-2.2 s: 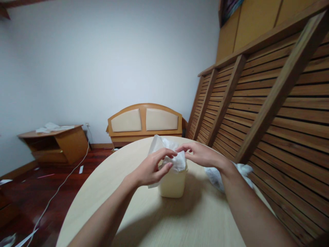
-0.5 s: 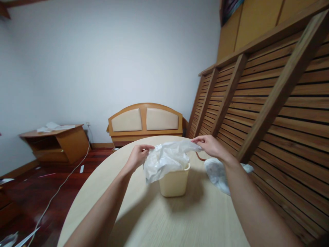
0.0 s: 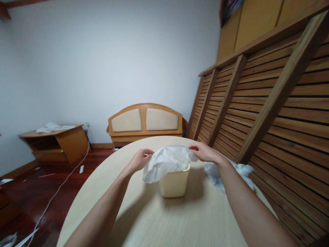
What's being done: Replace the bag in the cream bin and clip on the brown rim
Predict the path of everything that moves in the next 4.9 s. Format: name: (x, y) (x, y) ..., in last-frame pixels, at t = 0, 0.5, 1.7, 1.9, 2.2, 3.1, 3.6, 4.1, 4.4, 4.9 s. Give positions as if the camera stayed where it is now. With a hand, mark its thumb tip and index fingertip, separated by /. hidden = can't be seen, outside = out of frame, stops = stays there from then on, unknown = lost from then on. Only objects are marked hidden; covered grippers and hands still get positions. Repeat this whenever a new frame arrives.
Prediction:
translucent white plastic bag: (169, 161) (170, 161) (169, 170) (170, 171) (170, 173) (170, 172) (172, 174) (170, 178) (169, 179) (171, 174)
small cream plastic bin: (174, 179) (174, 179) (174, 179) (174, 179) (174, 179) (166, 179) (170, 178) stops
left hand: (154, 155)/(156, 156) (160, 158)/(158, 162) (166, 198)/(170, 197) (166, 202)/(167, 199) (148, 174)/(151, 174) (156, 175)/(159, 171) (162, 179)/(165, 175) (142, 156)/(143, 152) (148, 160)/(148, 154) (150, 174)/(147, 163)
right hand: (188, 151)/(185, 153) (183, 150)/(180, 149) (201, 172)/(197, 173) (201, 175)/(196, 177) (196, 167)/(197, 167) (180, 199)/(184, 206) (185, 161)/(185, 157) (185, 162)/(181, 160) (182, 177)/(176, 174) (192, 165)/(185, 162)

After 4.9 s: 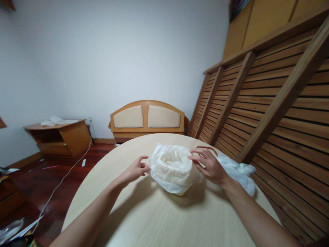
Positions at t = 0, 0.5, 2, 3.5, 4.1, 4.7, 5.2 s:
left hand: (152, 168)/(149, 158) (151, 156)/(149, 151) (153, 164)/(152, 161) (158, 167)/(164, 157) (159, 167)/(164, 162) (157, 165)/(160, 163) (158, 166)/(160, 166)
right hand: (195, 160)/(188, 157) (185, 173)/(182, 169) (191, 160)/(184, 157) (188, 163)/(186, 159) (181, 163)/(180, 163) (189, 160)/(187, 159) (183, 163)/(181, 163)

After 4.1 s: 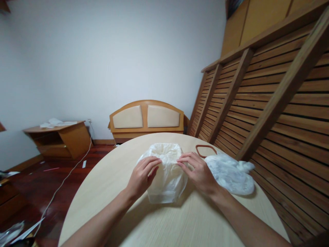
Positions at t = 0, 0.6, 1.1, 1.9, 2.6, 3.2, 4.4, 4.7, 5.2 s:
translucent white plastic bag: (167, 171) (167, 169) (167, 169) (168, 169) (167, 166) (166, 166) (158, 165) (157, 168) (159, 168)
small cream plastic bin: (168, 172) (168, 172) (168, 172) (168, 171) (167, 171) (166, 171) (158, 168) stops
left hand: (157, 167)/(162, 162) (155, 165)/(158, 163) (155, 166)/(158, 166) (152, 164)/(156, 163) (156, 164)/(159, 160) (155, 170)/(158, 168) (140, 155)/(142, 153) (140, 156)/(143, 153) (139, 155)/(145, 149)
right hand: (179, 163)/(177, 162) (186, 159)/(184, 158) (181, 162)/(179, 162) (181, 163)/(178, 162) (178, 167)/(174, 164) (178, 168)/(176, 170) (184, 165)/(177, 155) (180, 172)/(176, 172) (176, 183)/(175, 184)

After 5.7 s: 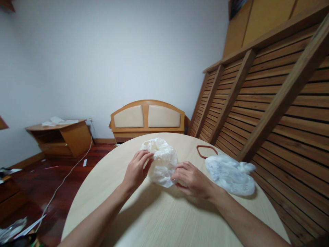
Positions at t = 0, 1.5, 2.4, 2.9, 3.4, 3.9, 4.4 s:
left hand: (152, 160)/(155, 156) (167, 185)/(172, 187) (169, 183)/(176, 181) (171, 188)/(175, 185) (168, 184)/(172, 183) (169, 189)/(170, 188) (157, 167)/(162, 159)
right hand: (177, 182)/(172, 180) (178, 176)/(176, 173) (186, 168)/(186, 173) (188, 169)/(187, 173) (188, 168)/(189, 173) (188, 175)/(185, 177) (181, 170)/(180, 164)

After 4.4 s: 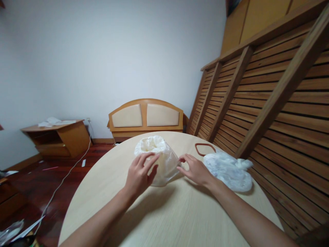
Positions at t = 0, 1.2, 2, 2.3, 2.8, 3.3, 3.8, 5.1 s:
translucent white plastic bag: (158, 158) (164, 157) (172, 162) (172, 162) (168, 169) (170, 171) (172, 173) (178, 185)
small cream plastic bin: (155, 160) (161, 161) (168, 165) (168, 166) (163, 175) (162, 177) (161, 178) (165, 189)
left hand: (155, 165)/(160, 157) (165, 177)/(168, 176) (167, 187)/(172, 187) (168, 191)/(170, 184) (156, 166)/(159, 164) (155, 168)/(160, 165) (154, 168)/(158, 166) (160, 179)/(167, 176)
right hand: (179, 168)/(178, 162) (181, 157)/(182, 160) (185, 154)/(183, 149) (185, 155)/(183, 155) (178, 167)/(177, 166) (189, 152)/(188, 152) (189, 151)/(190, 148) (187, 151)/(186, 156)

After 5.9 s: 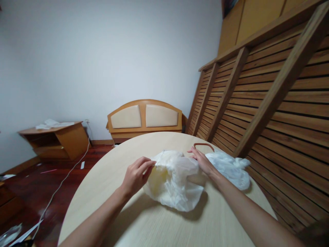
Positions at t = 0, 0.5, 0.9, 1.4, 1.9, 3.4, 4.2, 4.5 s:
translucent white plastic bag: (174, 180) (171, 176) (167, 170) (164, 167) (158, 161) (159, 166) (166, 165) (170, 168)
small cream plastic bin: (162, 178) (159, 174) (156, 169) (154, 166) (154, 161) (159, 168) (166, 168) (170, 171)
left hand: (152, 166)/(156, 164) (147, 159)/(149, 159) (144, 155)/(145, 156) (143, 154)/(143, 155) (141, 153)/(139, 155) (145, 159)/(144, 155) (152, 166)/(153, 157) (153, 166)/(149, 156)
right hand: (190, 148)/(187, 152) (187, 152)/(188, 149) (186, 159)/(183, 154) (188, 149)/(185, 150) (190, 151)/(189, 144) (172, 183)/(163, 170) (182, 165)/(176, 164) (184, 161)/(177, 158)

